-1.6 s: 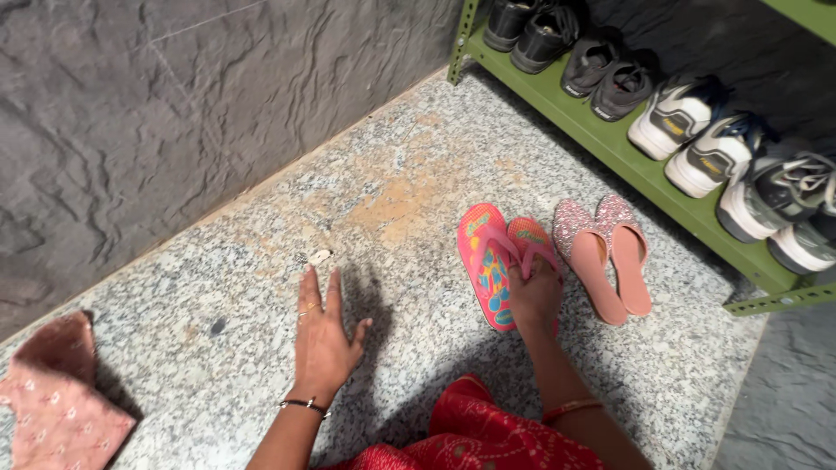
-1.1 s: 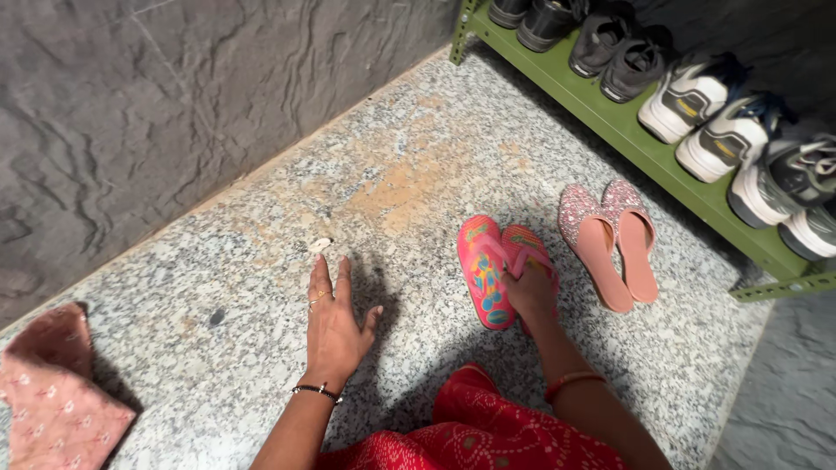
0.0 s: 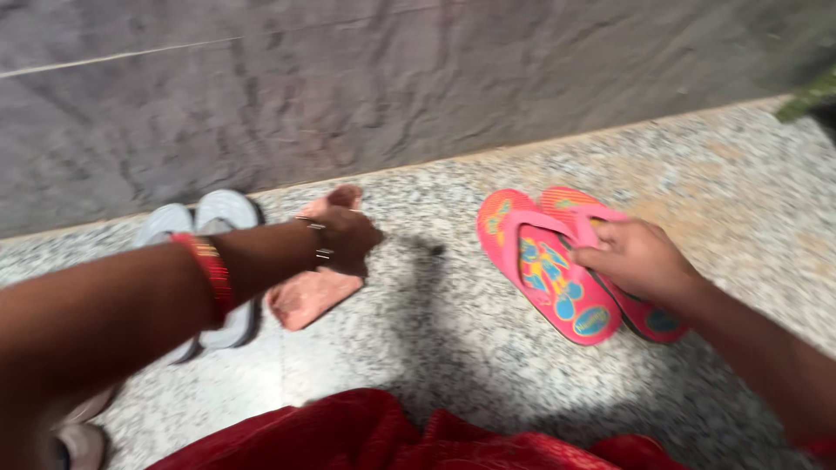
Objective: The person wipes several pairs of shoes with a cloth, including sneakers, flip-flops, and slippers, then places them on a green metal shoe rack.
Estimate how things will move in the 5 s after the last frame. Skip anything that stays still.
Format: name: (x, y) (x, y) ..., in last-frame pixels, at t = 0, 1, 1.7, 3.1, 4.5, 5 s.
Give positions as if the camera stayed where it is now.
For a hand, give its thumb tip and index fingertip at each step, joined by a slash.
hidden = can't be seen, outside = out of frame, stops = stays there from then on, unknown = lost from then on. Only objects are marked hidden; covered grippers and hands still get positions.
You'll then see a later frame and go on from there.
pink patterned flip-flop: (546, 268) (353, 205) (390, 239) (322, 126) (269, 163) (139, 226)
pink patterned flip-flop: (598, 245) (412, 235) stops
peach floral cloth: (317, 272) (303, 244) (427, 247) (356, 269) (297, 174) (106, 226)
left hand: (360, 272)/(365, 247) (327, 227)/(326, 215) (383, 222)/(374, 222) (316, 122)/(309, 132) (275, 153)/(263, 147) (133, 206)/(132, 210)
right hand: (578, 258)/(582, 255) (316, 238)/(320, 190) (416, 239)/(411, 211) (367, 237)/(369, 221) (303, 207)/(295, 171) (152, 254)/(139, 211)

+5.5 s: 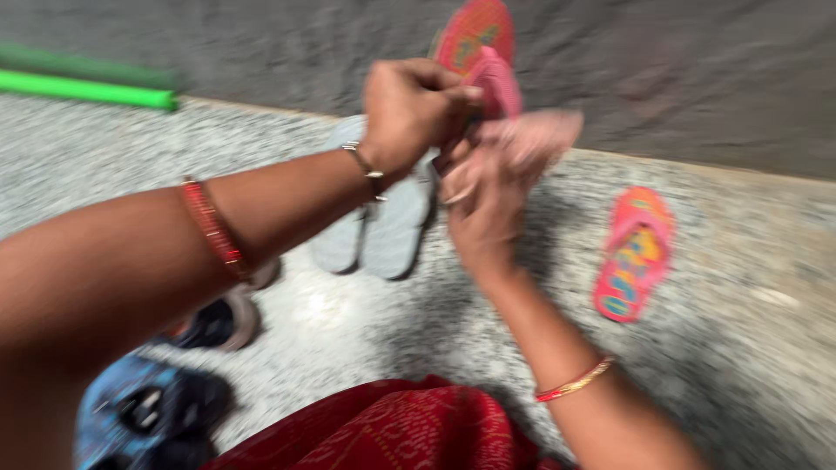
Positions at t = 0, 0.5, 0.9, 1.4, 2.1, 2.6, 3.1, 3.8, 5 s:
pink patterned flip-flop: (475, 86) (605, 145) (514, 227) (490, 227) (490, 227) (490, 227) (493, 223) (516, 200) (747, 104)
pink patterned flip-flop: (635, 255) (635, 255) (635, 255) (635, 255) (635, 255) (635, 255) (628, 247) (606, 226) outside
peach floral cloth: (520, 146) (600, 227) (647, 243) (608, 240) (623, 226) (663, 242) (709, 295) stops
left hand: (467, 96)/(464, 97) (595, 135)/(584, 132) (525, 203)/(518, 199) (543, 217)/(550, 174) (544, 231)/(594, 216) (548, 204)/(569, 193) (494, 266)/(452, 234) (478, 199)/(478, 200) (697, 161)/(710, 138)
right hand: (456, 172)/(481, 144) (571, 216)/(582, 204) (604, 247)/(654, 227) (595, 257)/(617, 241) (621, 250)/(621, 235) (647, 260)/(676, 253) (588, 285)/(664, 272) (593, 261)/(620, 254) outside

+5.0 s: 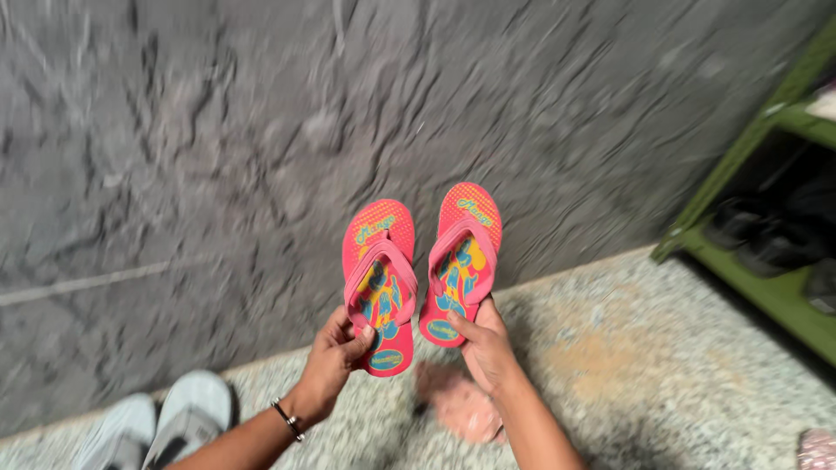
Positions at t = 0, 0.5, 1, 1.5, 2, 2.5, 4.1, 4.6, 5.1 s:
pink patterned flip-flop: (380, 287) (537, 165) outside outside outside outside hidden hidden hidden
pink patterned flip-flop: (461, 264) (679, 150) outside hidden outside hidden hidden hidden hidden
left hand: (372, 327)/(377, 309) (523, 223)/(520, 192) outside outside outside outside (794, 239)/(801, 280) (586, 312)/(595, 343) (517, 334)/(528, 365)
right hand: (449, 313)/(459, 273) (603, 209)/(614, 170) outside outside outside outside outside outside outside

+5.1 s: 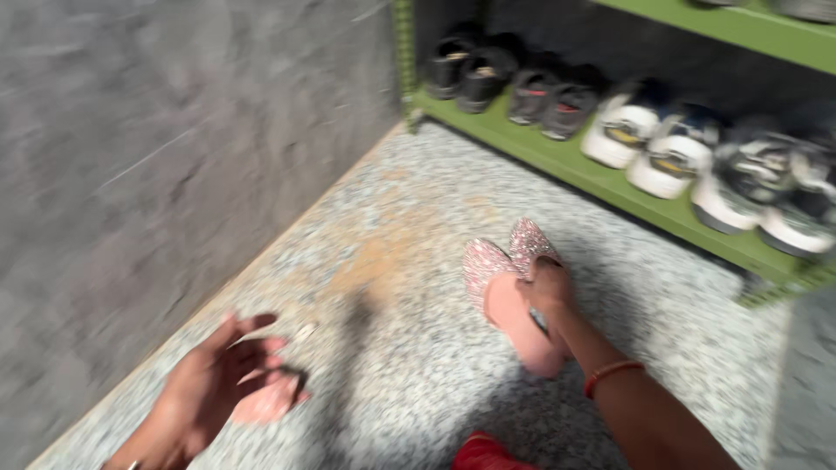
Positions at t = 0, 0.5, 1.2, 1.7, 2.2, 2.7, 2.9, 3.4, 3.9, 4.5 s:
peach floral cloth: (269, 397) (266, 391) (262, 383) (136, 428) (138, 450) (65, 402) (152, 275) (135, 289) (180, 294) (224, 269)
pink sequined slipper: (509, 304) (213, 467) outside stops
pink sequined slipper: (539, 272) (264, 404) outside outside outside outside (35, 445) (73, 381) (75, 380) (87, 402)
left hand: (233, 311)/(276, 324) outside/(74, 469) outside outside outside outside/(79, 429) outside/(94, 374) (0, 375)/(101, 322) (20, 378)/(86, 327) (125, 384)/(102, 368)
right hand: (515, 281)/(532, 275) (250, 388)/(268, 382) (183, 445)/(177, 419) (131, 429)/(72, 439) (163, 452)/(109, 440) (26, 402)/(15, 371) (90, 281)/(96, 274) (80, 296)/(91, 262) (122, 284)/(169, 273) (179, 247)/(208, 237)

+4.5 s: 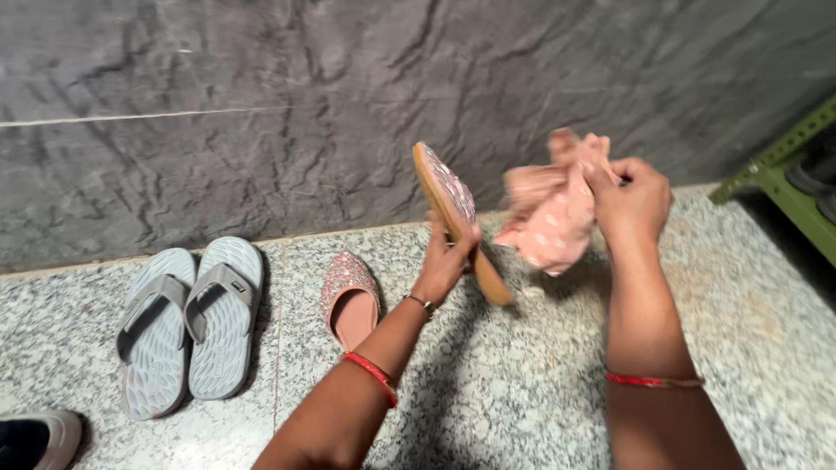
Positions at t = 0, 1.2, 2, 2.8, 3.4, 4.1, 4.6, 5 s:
peach floral cloth: (555, 206) (477, 234) (536, 205) (469, 252) (512, 275) (436, 261) (386, 295) (417, 243)
pink sequined slipper: (354, 322) (354, 322) (354, 322) (354, 322) (354, 322) (352, 332) (378, 265) (406, 179)
pink sequined slipper: (460, 222) (473, 161) (516, 160) (519, 124) (453, 239) (451, 299) stops
left hand: (477, 230)/(443, 209) (451, 202)/(473, 197) (462, 189)/(487, 213) (445, 189)/(466, 176) (415, 244)/(434, 254) (357, 294)/(310, 277) (371, 259)/(349, 275) (398, 168)/(403, 161)
right hand: (586, 171)/(602, 178) (497, 205)/(514, 193) (444, 194)/(481, 158) (449, 205)/(469, 177) (517, 242)/(515, 245) (447, 231)/(448, 221) (350, 326)/(378, 270) (414, 228)/(421, 196)

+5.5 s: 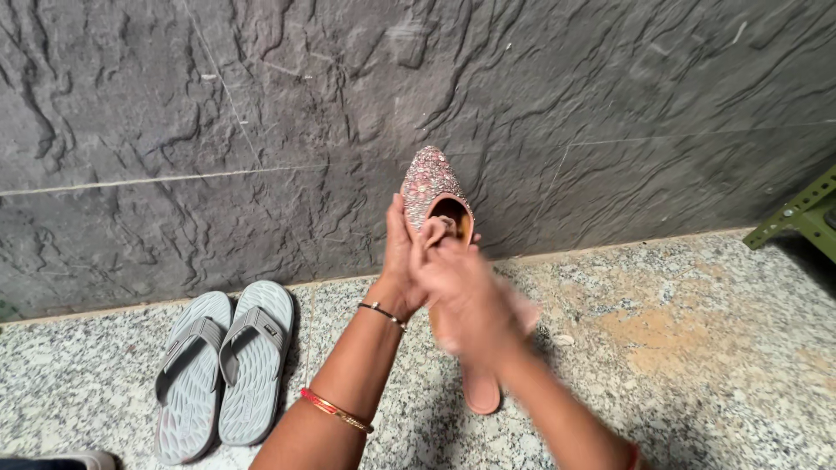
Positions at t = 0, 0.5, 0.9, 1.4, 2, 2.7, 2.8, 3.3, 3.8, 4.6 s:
peach floral cloth: (457, 277) (502, 297) (485, 297) (502, 157) (413, 269) (396, 361) (376, 411) (401, 436) stops
pink sequined slipper: (441, 228) (510, 217) (504, 190) (463, 235) (423, 221) (404, 219) (396, 213) (448, 273) (465, 284) (452, 309)
left hand: (390, 191)/(457, 209) (464, 203)/(483, 209) (451, 202)/(452, 184) (434, 218)/(443, 226) (360, 192)/(423, 196) (359, 201)/(390, 192) (374, 201)/(394, 200) (435, 300)/(454, 247) (388, 248)/(405, 232) (448, 308)/(452, 304)
right hand: (440, 288)/(437, 249) (469, 241)/(455, 192) (456, 235)/(449, 207) (501, 179)/(508, 170) (450, 275)/(433, 261) (404, 336)/(396, 347) (393, 389)/(376, 374) (456, 274)/(457, 255) (466, 301)/(467, 298) (458, 289)/(468, 279)

